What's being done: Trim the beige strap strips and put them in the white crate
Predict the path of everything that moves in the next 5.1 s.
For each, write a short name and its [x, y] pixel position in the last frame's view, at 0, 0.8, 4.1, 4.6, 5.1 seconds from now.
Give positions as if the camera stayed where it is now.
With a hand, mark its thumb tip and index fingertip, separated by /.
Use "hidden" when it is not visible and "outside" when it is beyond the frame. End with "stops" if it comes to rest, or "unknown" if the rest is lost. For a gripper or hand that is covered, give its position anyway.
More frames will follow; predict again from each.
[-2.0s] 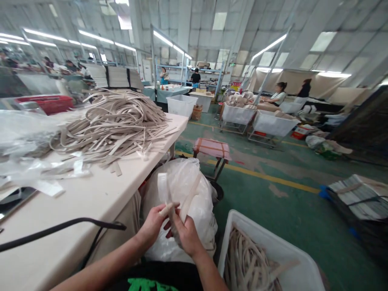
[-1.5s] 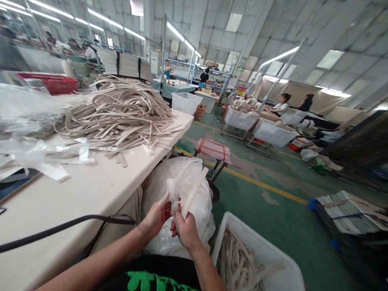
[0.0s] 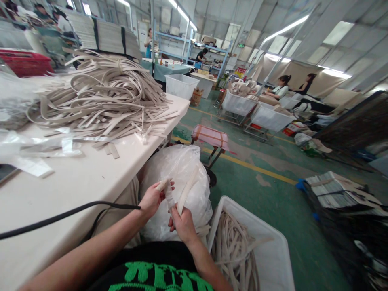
left hand: [171, 184]/[172, 184] [175, 178]/[177, 180] [118, 153]/[113, 149] unknown

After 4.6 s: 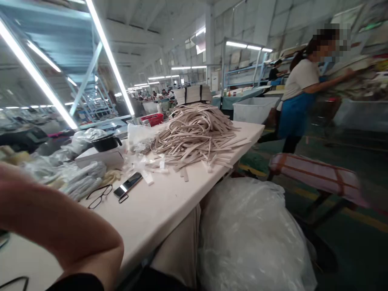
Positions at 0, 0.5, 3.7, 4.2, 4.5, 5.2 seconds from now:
bunch of beige straps: hidden hidden hidden [259, 234] [245, 245] [247, 241]
clear plastic sleeve: hidden hidden [177, 165] [190, 199] [192, 201] [198, 196]

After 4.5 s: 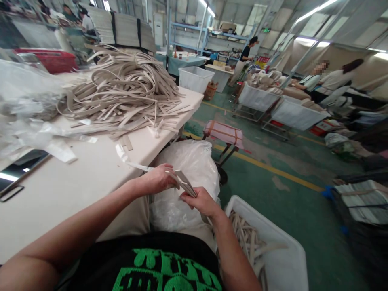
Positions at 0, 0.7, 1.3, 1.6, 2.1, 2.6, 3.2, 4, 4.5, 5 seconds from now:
bunch of beige straps: [187, 186] [188, 183] [200, 181] [193, 205] [186, 202] [189, 211] [188, 199] [187, 207] stops
clear plastic sleeve: [139, 167] [146, 161] [181, 198] [170, 179] [174, 182] [171, 179] [174, 171] [173, 181] [174, 187] [171, 183]
left hand: [177, 184]/[176, 189] [170, 175]/[172, 173] [185, 197]/[181, 201] [176, 178]/[175, 181] [178, 179]/[179, 182] [179, 183]/[178, 186] [182, 190]/[183, 197] [183, 195]/[185, 201] [185, 202]/[188, 212] [180, 193]/[183, 197]
right hand: [181, 196]/[181, 202] [181, 196]/[182, 198] [192, 186]/[186, 193] [186, 211]/[185, 227] [181, 209]/[180, 225] [185, 214]/[180, 221] [185, 204]/[181, 215] [187, 210]/[183, 221] [185, 212]/[183, 226] [185, 212]/[182, 222]

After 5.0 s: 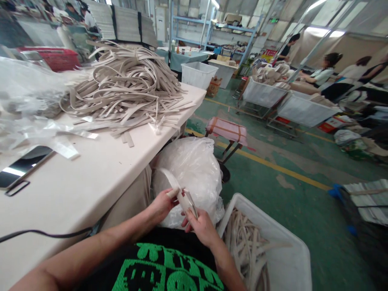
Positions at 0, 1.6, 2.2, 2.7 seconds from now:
bunch of beige straps: [189, 206] [222, 259] [192, 196] [204, 203]
clear plastic sleeve: [172, 179] [182, 213] [188, 227] [189, 224]
left hand: [181, 189]/[184, 194] [161, 169]/[167, 169] [196, 188]/[199, 193] [204, 212]/[202, 212]
right hand: [186, 209]/[182, 219] [237, 255]/[231, 260] [188, 202]/[188, 208] [198, 201]/[199, 204]

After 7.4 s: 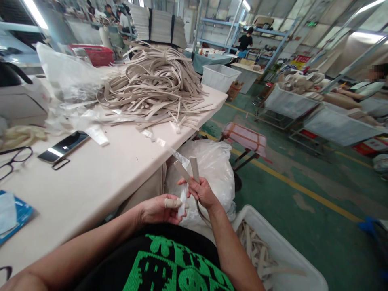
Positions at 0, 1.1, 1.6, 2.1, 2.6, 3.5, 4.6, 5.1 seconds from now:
bunch of beige straps: [193, 176] [200, 209] [194, 212] [201, 199] [204, 201] [203, 196] [209, 207] [210, 200]
clear plastic sleeve: [182, 182] [177, 176] [178, 175] [178, 176] [182, 178] [186, 178] [188, 183] [194, 195]
left hand: [182, 203]/[185, 209] [191, 185]/[190, 190] [191, 187]/[190, 190] [190, 190]/[188, 192] [192, 187]/[190, 190] [196, 189]/[194, 190] [192, 187]/[189, 188] [193, 188]/[199, 194]
right hand: [188, 179]/[179, 184] [206, 218]/[202, 218] [205, 219]/[201, 219] [205, 205]/[199, 205] [212, 206]/[208, 189] [209, 203]/[204, 188] [208, 213]/[208, 204] [208, 200]/[203, 198]

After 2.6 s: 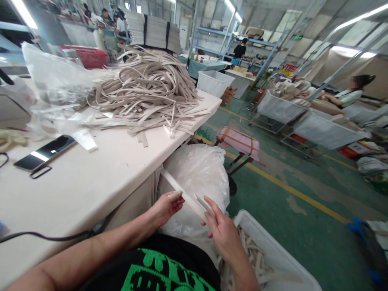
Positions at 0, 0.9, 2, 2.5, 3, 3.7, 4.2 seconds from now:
bunch of beige straps: [197, 208] [196, 203] [201, 214] [203, 208] [207, 285] [209, 211] [244, 249]
clear plastic sleeve: [174, 184] [178, 184] [181, 189] [187, 202] [182, 214] [204, 235] [219, 245]
left hand: [184, 193]/[182, 196] [189, 195]/[187, 197] [184, 194]/[182, 195] [186, 194]/[192, 201] [184, 180]/[189, 179] [213, 220]/[213, 216] [216, 256]/[215, 253]
right hand: [205, 213]/[201, 195] [202, 210]/[197, 194] [200, 221]/[200, 212] [201, 208]/[196, 205] [277, 289]/outside [213, 199]/[206, 192] [279, 256]/[264, 252]

